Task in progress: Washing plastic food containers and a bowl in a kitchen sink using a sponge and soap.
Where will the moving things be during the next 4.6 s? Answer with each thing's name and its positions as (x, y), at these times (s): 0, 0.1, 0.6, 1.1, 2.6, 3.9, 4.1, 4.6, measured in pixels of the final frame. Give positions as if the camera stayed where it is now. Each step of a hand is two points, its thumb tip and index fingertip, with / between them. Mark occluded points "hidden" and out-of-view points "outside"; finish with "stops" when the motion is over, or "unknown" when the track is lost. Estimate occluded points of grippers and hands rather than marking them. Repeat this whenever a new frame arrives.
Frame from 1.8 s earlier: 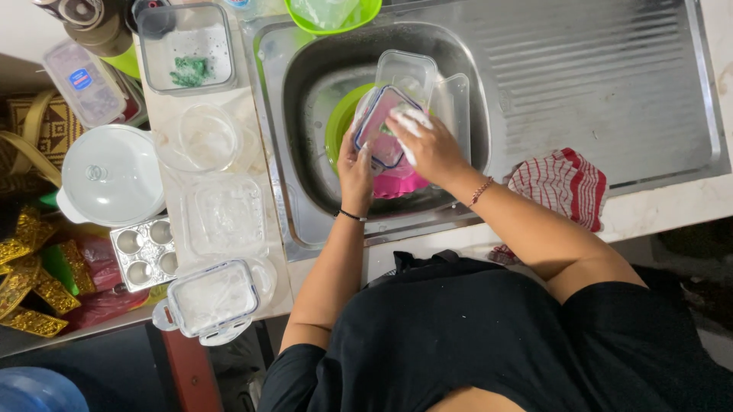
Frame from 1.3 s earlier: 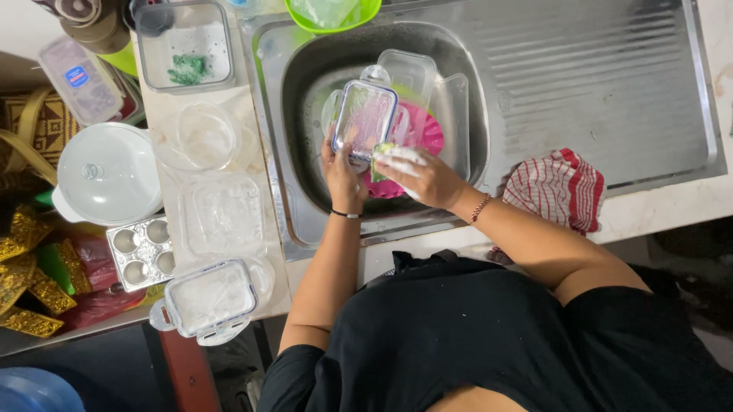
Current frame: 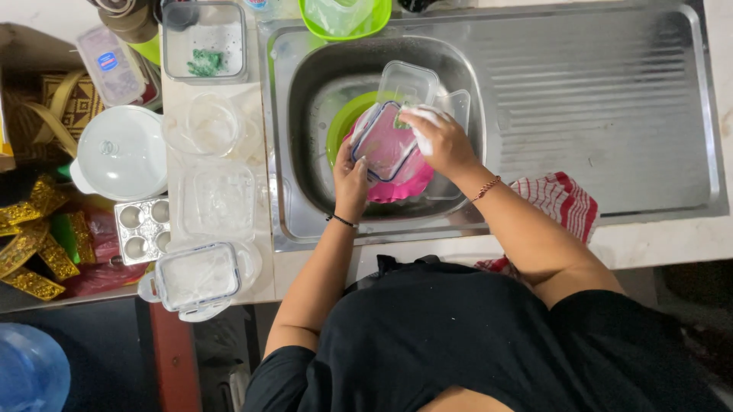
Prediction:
clear clip-on lid with blue seal: (386, 141) (390, 141) (382, 123) (413, 132) (410, 145) (364, 130) (370, 145) (377, 158)
soapy green and yellow sponge: (413, 124) (420, 119) (396, 156) (408, 165) (420, 170) (349, 155) (391, 110) (378, 126)
left hand: (365, 162)/(360, 134) (369, 165)/(367, 136) (357, 147)/(350, 127) (386, 154)/(388, 139) (386, 162)/(381, 143) (348, 165)/(343, 145) (354, 168)/(350, 145) (367, 176)/(364, 153)
right hand: (415, 132)/(402, 118) (422, 127)/(410, 113) (406, 162)/(392, 154) (409, 182)/(398, 174) (425, 190)/(413, 171) (349, 183)/(348, 161) (386, 122)/(391, 111) (363, 124)/(379, 123)

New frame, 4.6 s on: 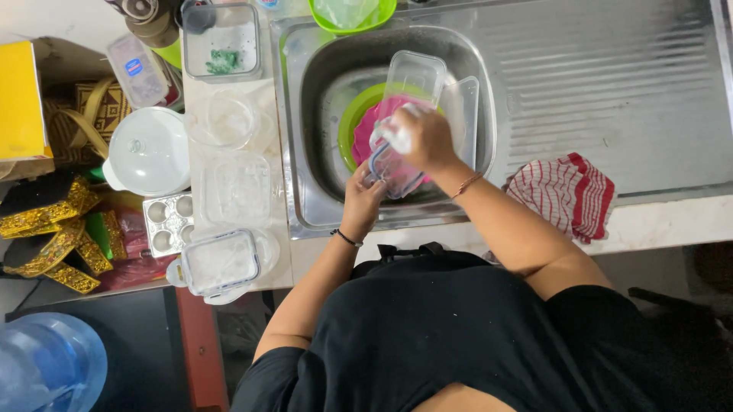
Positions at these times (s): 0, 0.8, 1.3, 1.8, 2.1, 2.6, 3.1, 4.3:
clear clip-on lid with blue seal: (396, 160) (376, 129) (380, 134) (395, 149) (403, 153) (398, 148) (407, 139) (398, 147)
soapy green and yellow sponge: (396, 129) (391, 170) (422, 134) (418, 135) (427, 118) (414, 140) (380, 162) (397, 146)
left hand: (386, 179)/(384, 156) (364, 161)/(357, 144) (368, 164)/(361, 146) (385, 177)/(381, 153) (392, 179)/(388, 157) (391, 178)/(388, 154) (390, 179)/(387, 155) (370, 164)/(381, 154)
right hand: (381, 128)/(397, 127) (378, 177)/(385, 167) (408, 132)/(424, 127) (398, 133)/(412, 124) (414, 113)/(425, 108) (398, 138)/(408, 127) (380, 181)/(369, 156) (396, 157)/(386, 131)

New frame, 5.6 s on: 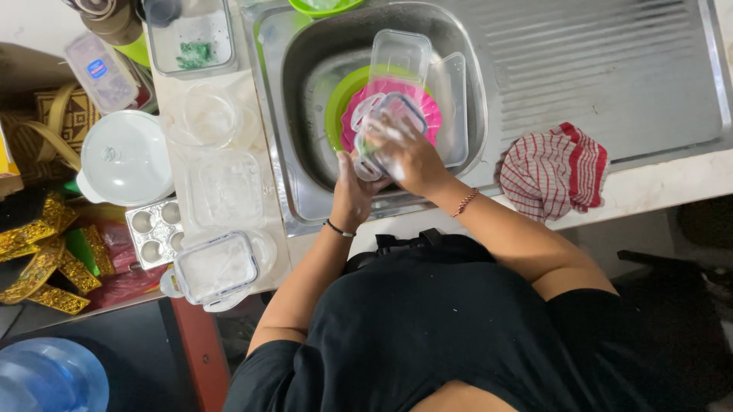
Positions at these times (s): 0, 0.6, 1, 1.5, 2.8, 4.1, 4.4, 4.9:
clear clip-on lid with blue seal: (389, 132) (389, 133) (384, 137) (379, 152) (387, 133) (368, 123) (371, 102) outside
soapy green and yellow sponge: (373, 145) (376, 144) (382, 152) (424, 149) (374, 146) (404, 165) (413, 143) (391, 27)
left hand: (334, 152)/(371, 138) (382, 172)/(379, 155) (374, 170)/(374, 153) (349, 167)/(342, 132) (369, 161)/(373, 155) (351, 148)/(352, 140) (358, 142)/(357, 125) (358, 145)/(360, 130)
right hand: (379, 153)/(365, 133) (384, 160)/(360, 136) (385, 163)/(369, 143) (408, 182)/(408, 132) (371, 167)/(366, 136) (397, 172)/(384, 142) (406, 146)/(401, 132) (380, 19)/(385, 2)

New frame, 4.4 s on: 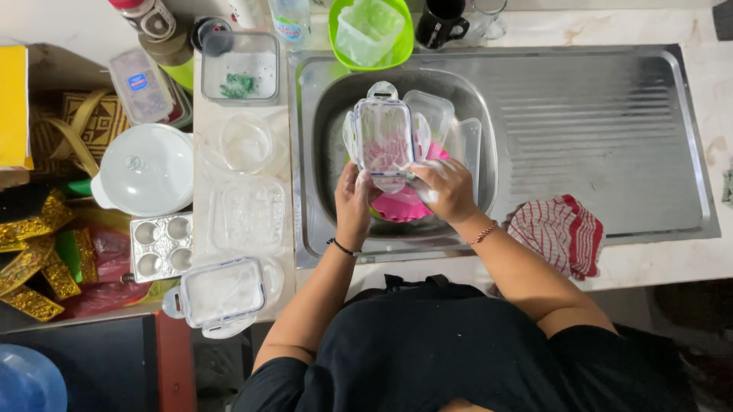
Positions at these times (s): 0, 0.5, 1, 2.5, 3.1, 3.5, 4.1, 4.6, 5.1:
clear clip-on lid with blue seal: (385, 137) (385, 34) (381, 27) hidden hidden hidden hidden hidden hidden
soapy green and yellow sponge: (419, 180) (411, 76) (416, 68) (434, 200) (432, 173) (386, 208) (393, 185) (393, 186) (405, 195)
long clear divided plastic container: (425, 127) (425, 127) (425, 127) (414, 144) (383, 142) (367, 143) (360, 140) (367, 140) (372, 140)
left hand: (367, 172)/(368, 156) (365, 175)/(368, 161) (362, 174)/(366, 163) (381, 183)/(374, 168) (373, 178)/(374, 173) (359, 176)/(366, 175) (361, 178)/(365, 175) (361, 176)/(367, 174) (357, 173)/(360, 170)
right hand: (412, 181)/(410, 168) (403, 68)/(410, 54) (410, 61)/(415, 34) (427, 194)/(428, 174) (429, 180)/(427, 157) (391, 212)/(378, 201) (392, 195)/(385, 192) (391, 198)/(384, 195) (406, 206)/(401, 197)

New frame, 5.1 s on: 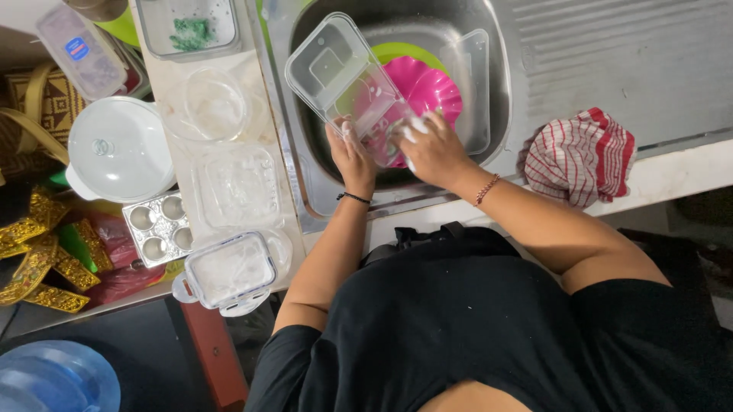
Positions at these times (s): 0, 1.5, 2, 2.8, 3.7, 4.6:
soapy green and yellow sponge: (402, 140) (393, 138) (394, 124) (406, 98) (409, 109) (402, 93)
long clear divided plastic container: (349, 88) (404, 95) (412, 103) (403, 101) stops
left hand: (344, 123)/(348, 118) (364, 118)/(367, 101) (361, 117)/(366, 99) (351, 120)/(357, 97) stops
right hand: (405, 153)/(398, 143) (402, 152)/(397, 147) (403, 140)/(405, 135) (417, 111)/(397, 98) (403, 108)/(406, 95) (416, 116)/(395, 100)

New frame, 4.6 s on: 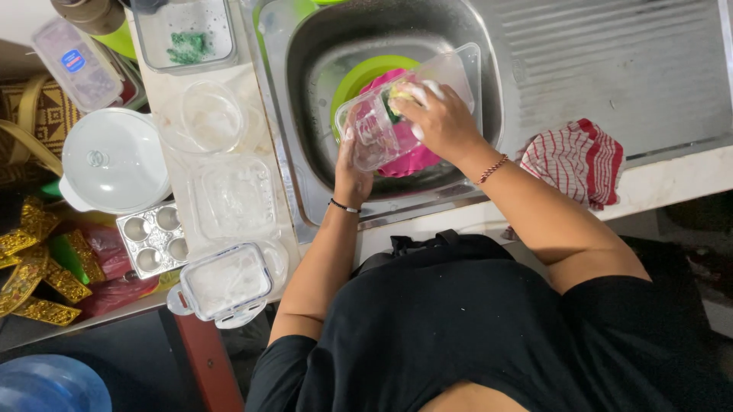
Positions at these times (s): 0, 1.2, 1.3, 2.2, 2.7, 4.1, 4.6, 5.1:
soapy green and yellow sponge: (401, 103) (402, 147) (409, 144) (386, 153) (389, 149) (386, 147) (388, 143) (406, 183)
long clear divided plastic container: (401, 111) (394, 116) (397, 119) (366, 128) (363, 129) (336, 115) (342, 121) (352, 110)
left hand: (349, 131)/(359, 106) (340, 135)/(342, 103) (343, 132)/(349, 104) (350, 140)/(359, 111) (338, 142)/(351, 111) (345, 146)/(332, 101) (347, 147)/(334, 104) (372, 151)/(352, 106)
right hand: (415, 125)/(394, 109) (401, 159)/(395, 141) (409, 163)/(398, 144) (393, 165)/(373, 156) (394, 162)/(377, 148) (389, 156)/(377, 146) (388, 151)/(385, 137) (414, 185)/(396, 175)

